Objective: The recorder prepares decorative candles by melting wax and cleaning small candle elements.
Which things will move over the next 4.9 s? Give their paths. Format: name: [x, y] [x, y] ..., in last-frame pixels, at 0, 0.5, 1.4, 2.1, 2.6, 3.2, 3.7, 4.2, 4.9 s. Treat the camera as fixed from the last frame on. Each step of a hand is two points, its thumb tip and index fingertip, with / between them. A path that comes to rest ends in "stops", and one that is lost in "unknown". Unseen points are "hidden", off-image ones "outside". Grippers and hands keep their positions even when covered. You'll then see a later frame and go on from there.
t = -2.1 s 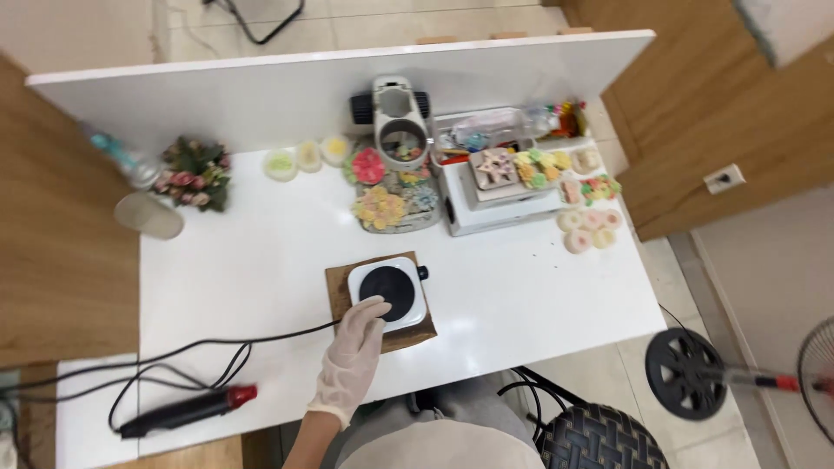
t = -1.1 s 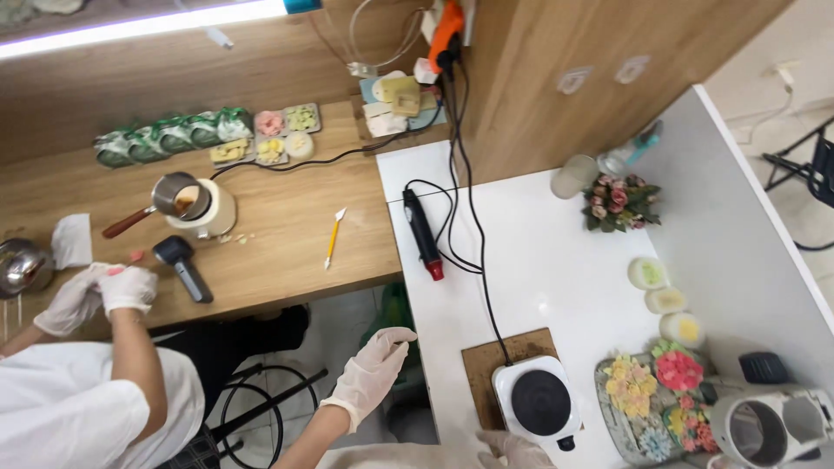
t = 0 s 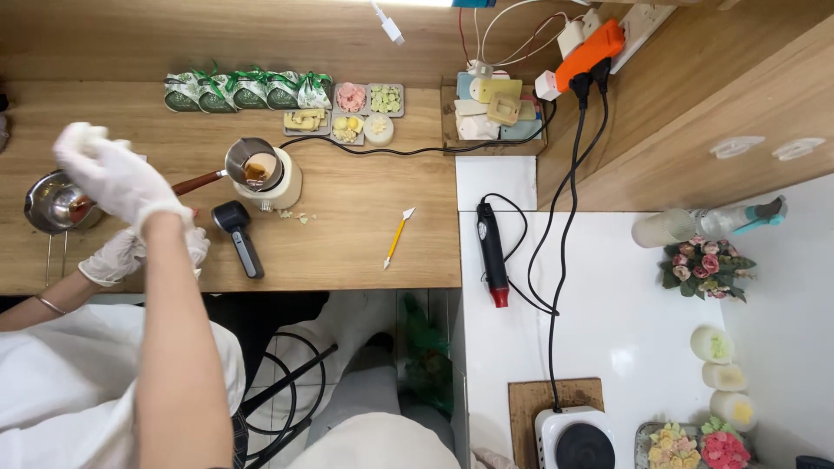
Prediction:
steel melting pot with gold spoon: [60, 202] [60, 202] [59, 212] [114, 122] [274, 88] [697, 449] outside outside outside
left hand: [104, 145]/[100, 129] [157, 247]/[158, 253] [152, 247]/[162, 256] [115, 174]/[108, 175] [281, 154]/[269, 157] [508, 391]/[485, 387] [527, 458]/[514, 440] [533, 465]/[517, 449] [541, 379]/[548, 316]

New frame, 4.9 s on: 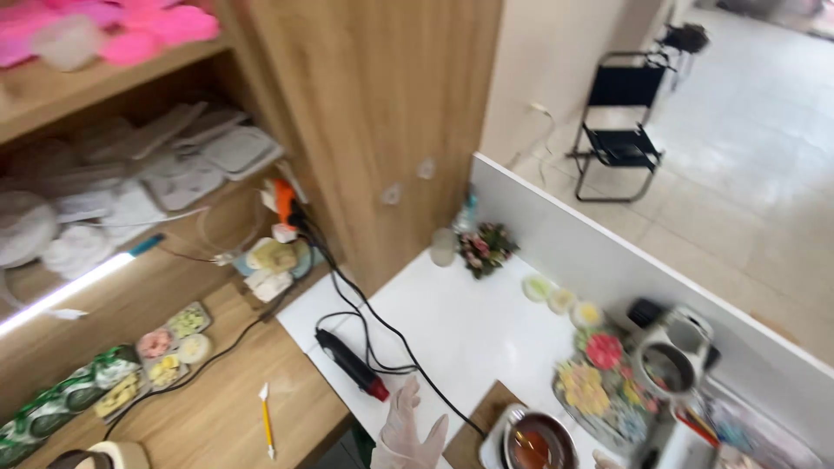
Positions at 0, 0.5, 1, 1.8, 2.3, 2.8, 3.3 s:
white paper tissue: hidden hidden [252, 115] [487, 302] [493, 313] [505, 371] [493, 387]
left hand: [440, 421]/[405, 373] [154, 140]/[132, 121] [216, 152]/[222, 135] [427, 312]/[455, 301] [440, 343]/[445, 335] [448, 344]/[469, 348] [441, 345]/[451, 322]

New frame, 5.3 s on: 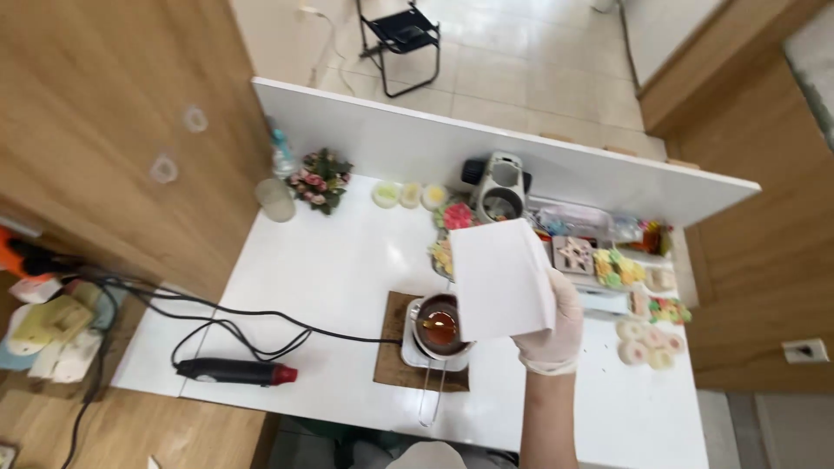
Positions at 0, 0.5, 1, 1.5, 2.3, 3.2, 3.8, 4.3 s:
white paper tissue: [500, 280] [513, 344] [539, 363] [521, 366] [560, 409] [555, 370] [532, 338] [530, 325]
black heat gun with red nozzle: [236, 371] [236, 371] [236, 371] [236, 371] [236, 371] [256, 384] [255, 373] [255, 373]
left hand: [132, 329]/[141, 276] [491, 368]/[497, 325] [527, 377]/[517, 356] [492, 376]/[499, 360] [430, 390]/[437, 381] [248, 367]/[223, 391] [267, 376]/[235, 401] [419, 373]/[409, 373]
right hand: [555, 274]/[530, 255] [512, 347]/[498, 327] [547, 355]/[536, 346] [548, 375]/[566, 371] [571, 397]/[565, 391] [577, 359]/[577, 349] [540, 323]/[537, 315] [535, 309]/[534, 298]

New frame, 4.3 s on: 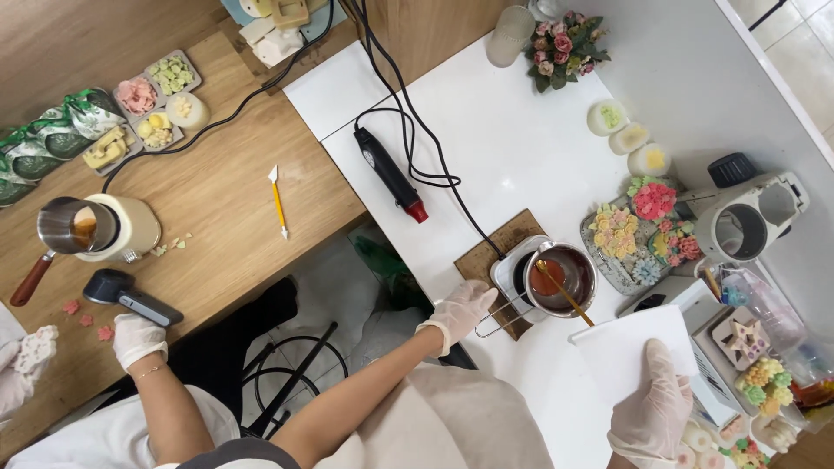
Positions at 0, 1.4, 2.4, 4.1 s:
steel melting pot with gold spoon: [559, 280] [377, 165] [209, 187] hidden
white paper tissue: [633, 352] [620, 340] [625, 334] [588, 373]
left hand: [491, 290]/[478, 281] [353, 223]/[375, 246] [230, 221]/[263, 224] unknown
right hand: [657, 346]/[662, 336] [645, 327]/[651, 314] [642, 334]/[643, 320] [613, 377]/[608, 368]

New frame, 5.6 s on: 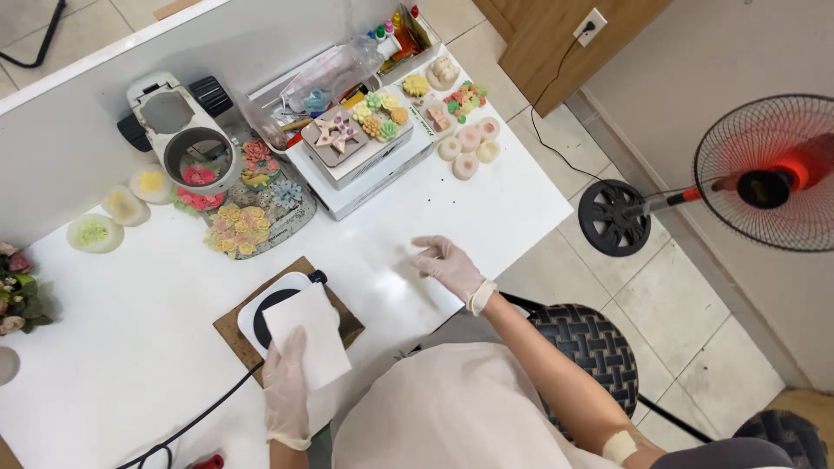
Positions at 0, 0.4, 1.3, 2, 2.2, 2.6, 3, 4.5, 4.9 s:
white paper tissue: [308, 335] [332, 320] [320, 318] [319, 324] [321, 313] [340, 311] [337, 311] [352, 312] [364, 288]
round silicone mold with pink center: [465, 165] [465, 165] [361, 246] [359, 238] stops
round silicone mold with pink center: [469, 137] [469, 137] [469, 137] [469, 137] [469, 137] [463, 132] [424, 200] [381, 221] [381, 221]
round silicone mold with pink center: [487, 128] [487, 128] [487, 128] [487, 128] [487, 128] [487, 128] [487, 128] [488, 121] [416, 209]
left hand: [297, 335]/[301, 326] [325, 313]/[321, 313] [305, 316]/[304, 312] [307, 317]/[303, 318] [319, 311]/[315, 308] [330, 307]/[327, 304] [325, 307]/[322, 302] [345, 306]/[336, 306] [358, 283]/[349, 283]
right hand: [411, 264]/[410, 249] [453, 183]/[482, 157] [361, 260]/[359, 232] [444, 182]/[457, 151] [460, 160]/[463, 122] [454, 158]/[466, 133] [427, 211]/[426, 194] [477, 131]/[490, 117] [413, 219]/[412, 196]

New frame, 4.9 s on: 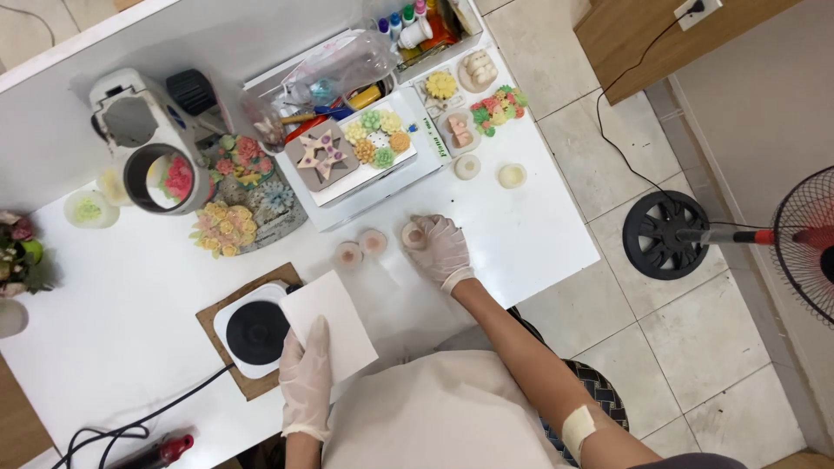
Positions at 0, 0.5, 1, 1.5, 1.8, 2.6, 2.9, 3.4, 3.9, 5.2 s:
white paper tissue: [328, 324] [296, 331] [310, 328] [309, 328] [308, 330] [309, 321] [322, 325] [323, 334] [278, 346] [238, 353]
round silicone mold with pink center: [414, 236] [399, 229] stops
small pink wax figure: [459, 130] [459, 130] [459, 130] [468, 122] [492, 112] [503, 191] [463, 196] [360, 170] [303, 145] [257, 179]
left hand: [318, 323]/[317, 311] [290, 331]/[291, 318] [297, 327]/[302, 316] [296, 328]/[303, 317] [296, 329]/[300, 318] [309, 324]/[308, 310] [318, 325]/[318, 313] [308, 334]/[315, 323] [264, 347]/[278, 339] [224, 353]/[235, 337]
right hand: [411, 243]/[417, 216] [399, 248]/[405, 207] [456, 137]/[468, 127] [463, 122]/[473, 122] [494, 105]/[489, 108] [519, 187]/[499, 180] [478, 189]/[461, 182] [358, 191]/[360, 153] [308, 161]/[301, 124] [246, 183]/[265, 170]

